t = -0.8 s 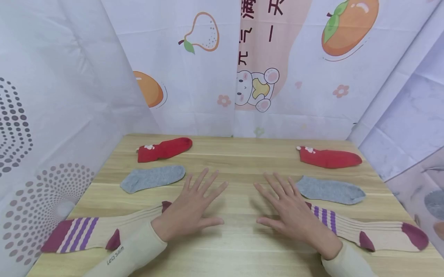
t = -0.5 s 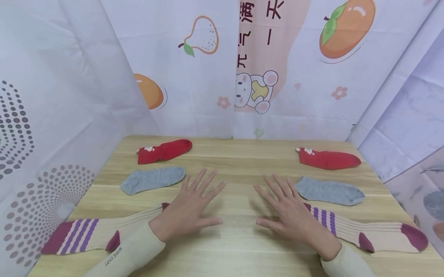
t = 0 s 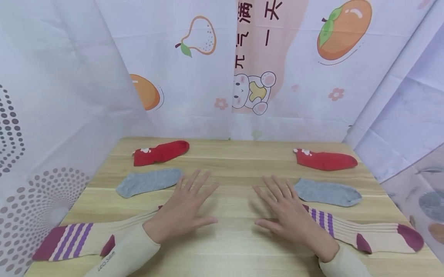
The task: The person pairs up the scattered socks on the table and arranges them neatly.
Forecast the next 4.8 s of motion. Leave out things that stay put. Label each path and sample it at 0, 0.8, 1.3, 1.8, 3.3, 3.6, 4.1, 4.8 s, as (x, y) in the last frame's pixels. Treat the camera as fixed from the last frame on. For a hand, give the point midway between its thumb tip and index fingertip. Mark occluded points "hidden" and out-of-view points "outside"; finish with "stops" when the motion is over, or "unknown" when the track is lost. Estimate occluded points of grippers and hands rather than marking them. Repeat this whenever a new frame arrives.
left hand: (216, 202) (203, 189) (190, 177) (169, 166) (131, 155) (127, 151) (133, 156) (137, 158)

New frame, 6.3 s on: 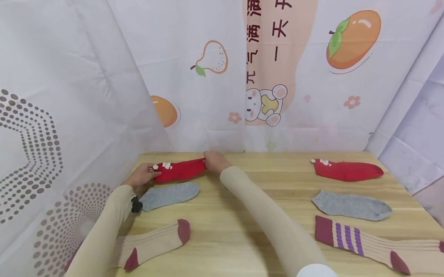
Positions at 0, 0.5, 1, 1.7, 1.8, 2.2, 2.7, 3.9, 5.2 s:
red sock with white decoration: (180, 170) (183, 169) (189, 170) (202, 173) (203, 173) (210, 178) (216, 181) (240, 196) (251, 233)
left hand: (156, 174) (158, 172) (163, 173) (174, 172) (175, 173) (181, 178) (188, 183) (207, 198) (216, 230)
right hand: (203, 162) (206, 163) (213, 165) (228, 169) (229, 170) (236, 174) (243, 176) (271, 194) (286, 227)

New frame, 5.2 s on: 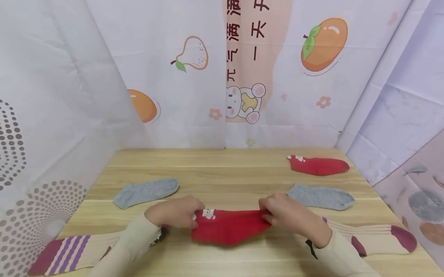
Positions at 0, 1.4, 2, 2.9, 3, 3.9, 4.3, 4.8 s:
red sock with white decoration: (230, 226) (235, 237) (252, 237) stops
left hand: (195, 225) (203, 232) (213, 213) (254, 184) (257, 183) (297, 174) (301, 171) (309, 169)
right hand: (263, 219) (266, 229) (280, 205) (319, 179) (321, 178) (335, 166) (342, 166) (347, 163)

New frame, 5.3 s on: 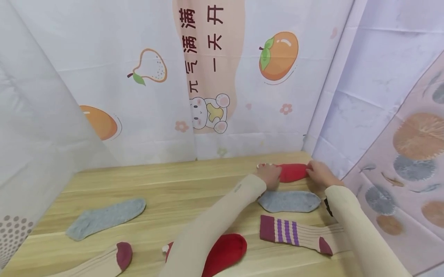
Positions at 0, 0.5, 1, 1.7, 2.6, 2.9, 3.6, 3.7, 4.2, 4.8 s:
red sock with white decoration: (290, 172) (286, 175) (283, 175) (273, 173) (262, 177) (251, 180) (237, 188) (234, 190) (224, 197) (210, 207)
left hand: (278, 178) (268, 176) (260, 174) (249, 173) (234, 175) (224, 177) (209, 189) (207, 192) (197, 199) (182, 209)
right hand: (308, 172) (307, 173) (305, 171) (301, 168) (291, 173) (282, 176) (268, 182) (266, 183) (258, 189) (246, 198)

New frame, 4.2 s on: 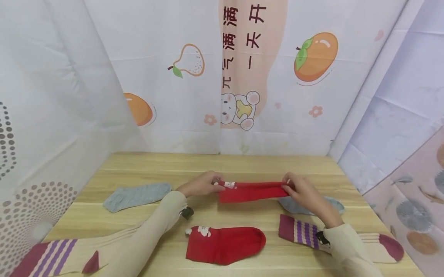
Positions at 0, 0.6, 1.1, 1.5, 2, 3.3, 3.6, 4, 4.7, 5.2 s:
red sock with white decoration: (225, 244) (225, 244) (225, 244) (225, 244) (225, 244) (225, 244) (225, 244) (226, 258) (226, 258) (226, 253)
red sock with white decoration: (252, 192) (239, 199) (234, 205) (230, 211) (225, 223) (223, 240) (223, 240) (226, 240) (226, 240) (226, 235)
left hand: (223, 191) (208, 199) (202, 205) (197, 211) (195, 220) (192, 234) (203, 231) (211, 256) (214, 261) (215, 260)
right hand: (283, 188) (271, 196) (266, 200) (262, 206) (259, 217) (253, 236) (244, 233) (237, 258) (233, 257) (233, 254)

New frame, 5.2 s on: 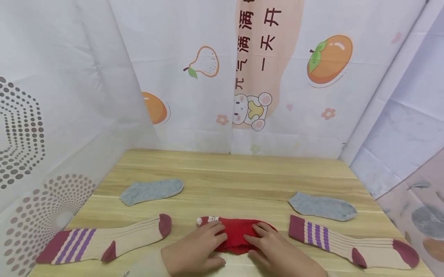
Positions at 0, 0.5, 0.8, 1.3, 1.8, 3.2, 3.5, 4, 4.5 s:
red sock with white decoration: (237, 249) (237, 239) (238, 231) (239, 219) (242, 208) (242, 175) (242, 170) (242, 167) (240, 166)
red sock with white decoration: (237, 232) (237, 225) (238, 217) (239, 206) (242, 197) (242, 169) (242, 164) stops
left hand: (225, 256) (227, 245) (228, 237) (229, 223) (233, 212) (233, 173) (233, 168) (230, 167) (222, 181)
right hand: (244, 251) (247, 238) (247, 231) (247, 217) (251, 205) (253, 174) (252, 168) (250, 170) (239, 175)

